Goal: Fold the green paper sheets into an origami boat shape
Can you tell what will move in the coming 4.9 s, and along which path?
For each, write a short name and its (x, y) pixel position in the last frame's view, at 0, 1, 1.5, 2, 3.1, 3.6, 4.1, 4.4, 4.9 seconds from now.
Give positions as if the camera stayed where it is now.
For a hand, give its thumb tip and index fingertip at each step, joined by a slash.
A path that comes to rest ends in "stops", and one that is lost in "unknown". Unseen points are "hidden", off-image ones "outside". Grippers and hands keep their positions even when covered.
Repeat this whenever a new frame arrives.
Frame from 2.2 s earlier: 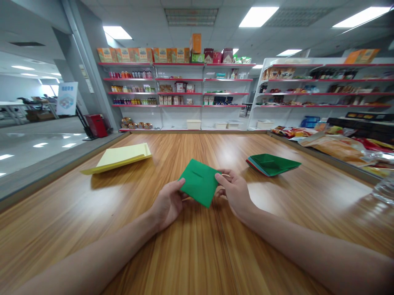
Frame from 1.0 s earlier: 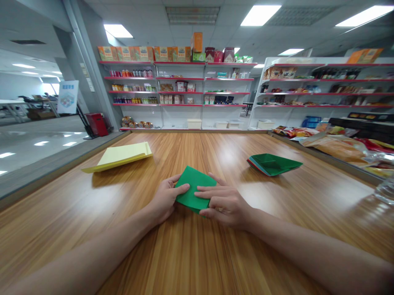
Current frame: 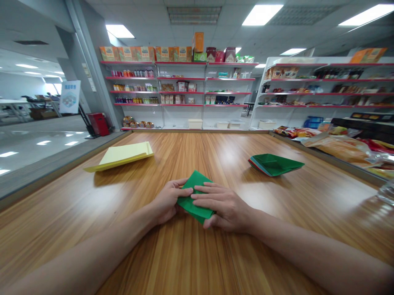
folded green paper square: (197, 197) (201, 203) (203, 194) (205, 193) (205, 191) (203, 205) (199, 200) (198, 198) (200, 202)
left hand: (196, 190)/(200, 184) (197, 191)/(206, 186) (196, 191)/(196, 176) (199, 189)/(190, 192) (201, 193)/(195, 189) (201, 191)/(199, 201) (194, 182)/(187, 194) (194, 183)/(187, 195) (198, 185)/(202, 189)
right hand: (203, 231)/(194, 204) (206, 209)/(196, 203) (205, 196)/(197, 190) (207, 193)/(200, 189) (207, 192)/(202, 185) (204, 199)/(202, 195) (208, 184)/(205, 193) (209, 182)/(207, 192) (211, 186)/(211, 195)

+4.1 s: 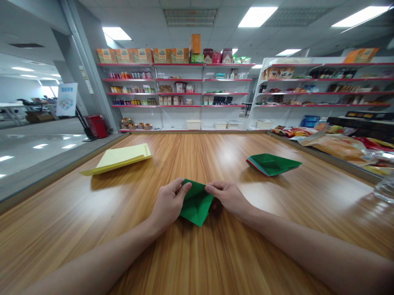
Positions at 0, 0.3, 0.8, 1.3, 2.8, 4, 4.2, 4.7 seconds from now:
folded green paper square: (196, 202) (196, 200) (198, 204) (195, 205) (199, 203) (201, 207) stops
left hand: (192, 184)/(185, 196) (192, 185)/(185, 197) (195, 187)/(199, 191) (193, 188)/(194, 195) (192, 186)/(191, 197) stops
right hand: (205, 185)/(203, 194) (207, 184)/(205, 193) (209, 187)/(209, 196) (209, 186)/(212, 191) (212, 180)/(212, 195) (215, 182)/(224, 199) (212, 184)/(216, 195) (216, 182)/(227, 201)

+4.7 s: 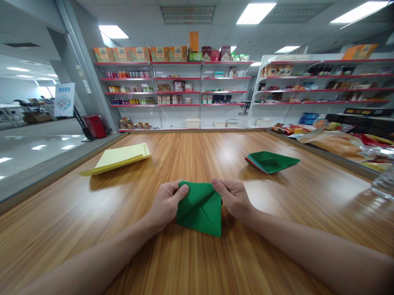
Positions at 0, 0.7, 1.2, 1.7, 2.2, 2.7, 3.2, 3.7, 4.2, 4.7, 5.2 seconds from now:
folded green paper square: (201, 207) (200, 206) (199, 207) (200, 209) (198, 210) (198, 209) (199, 211) (200, 211) (201, 215) (201, 215) (208, 212)
left hand: (191, 186)/(191, 197) (193, 186)/(192, 197) (192, 185)/(191, 199) (193, 185)/(188, 201) (191, 185)/(185, 201) (191, 185)/(187, 201) (194, 188)/(190, 201) (195, 188)/(192, 202) (196, 189)/(193, 204) (195, 188)/(192, 203) (198, 192)/(193, 205)
right hand: (214, 181)/(226, 199) (207, 188)/(207, 195) (207, 189)/(212, 198) (213, 181)/(223, 198) (208, 188)/(217, 201) (207, 188)/(214, 199) (206, 191)/(213, 203) (205, 189)/(212, 201) (203, 193)/(207, 201) (204, 191)/(209, 201) (211, 177)/(214, 191)

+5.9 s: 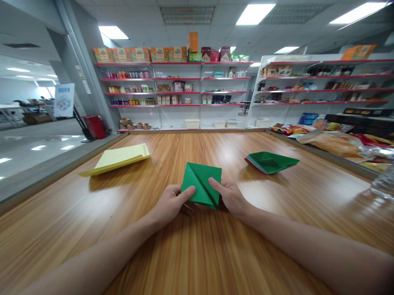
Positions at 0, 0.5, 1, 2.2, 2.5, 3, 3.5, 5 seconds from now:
folded green paper square: (201, 184) (198, 181) (200, 182) (193, 179) (194, 180) (194, 180) (194, 178) (196, 173)
left hand: (197, 188)/(198, 200) (197, 189)/(198, 201) (197, 191)/(200, 201) (192, 184)/(187, 199) (192, 184)/(186, 199) (193, 185)/(188, 200) (192, 184)/(188, 199) (190, 183)/(192, 190)
right hand: (209, 180)/(213, 196) (202, 187)/(208, 206) (204, 191)/(208, 203) (207, 188)/(218, 209) (209, 182)/(217, 209) (206, 191)/(219, 210) (211, 184)/(217, 210) (206, 187)/(208, 207)

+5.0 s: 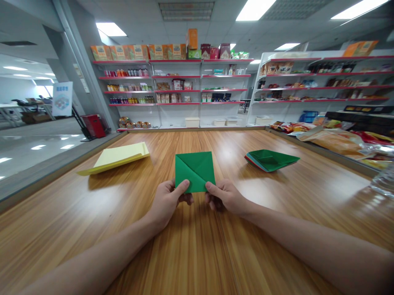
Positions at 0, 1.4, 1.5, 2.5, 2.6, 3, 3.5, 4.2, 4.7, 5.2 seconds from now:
folded green paper square: (195, 171) (198, 209) (198, 210) (197, 213) (198, 213) (196, 213) (197, 212) (194, 204) (195, 209) (193, 210)
left hand: (189, 181)/(190, 188) (197, 190)/(197, 197) (198, 191)/(197, 197) (197, 193)/(194, 197) (197, 192)/(194, 197) (195, 193)/(192, 197) (195, 191)/(193, 196) stops
right hand: (205, 186)/(207, 205) (207, 185)/(216, 197) (208, 185)/(219, 198) (206, 189)/(214, 202) (208, 186)/(217, 201) (209, 183)/(219, 199) (209, 181)/(217, 200) (202, 192)/(203, 192) (207, 186)/(218, 203) (210, 181)/(219, 202)

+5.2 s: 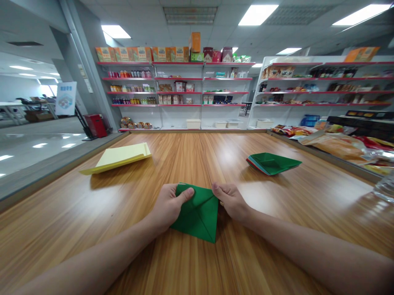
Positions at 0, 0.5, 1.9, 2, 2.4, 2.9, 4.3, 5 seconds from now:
folded green paper square: (196, 211) (197, 211) (201, 220) (204, 219) (207, 218) (201, 214) (194, 174) (194, 179)
left hand: (197, 190)/(197, 199) (198, 190)/(199, 200) (195, 186)/(188, 206) (196, 186)/(189, 206) (197, 188)/(194, 208) (192, 184)/(189, 202) (185, 176)/(187, 185) (191, 185)/(184, 197)
right hand: (213, 183)/(221, 204) (209, 188)/(214, 207) (209, 184)/(217, 203) (210, 182)/(215, 201) (211, 179)/(214, 197) (209, 183)/(209, 196) (205, 185)/(205, 204) (207, 186)/(216, 205)

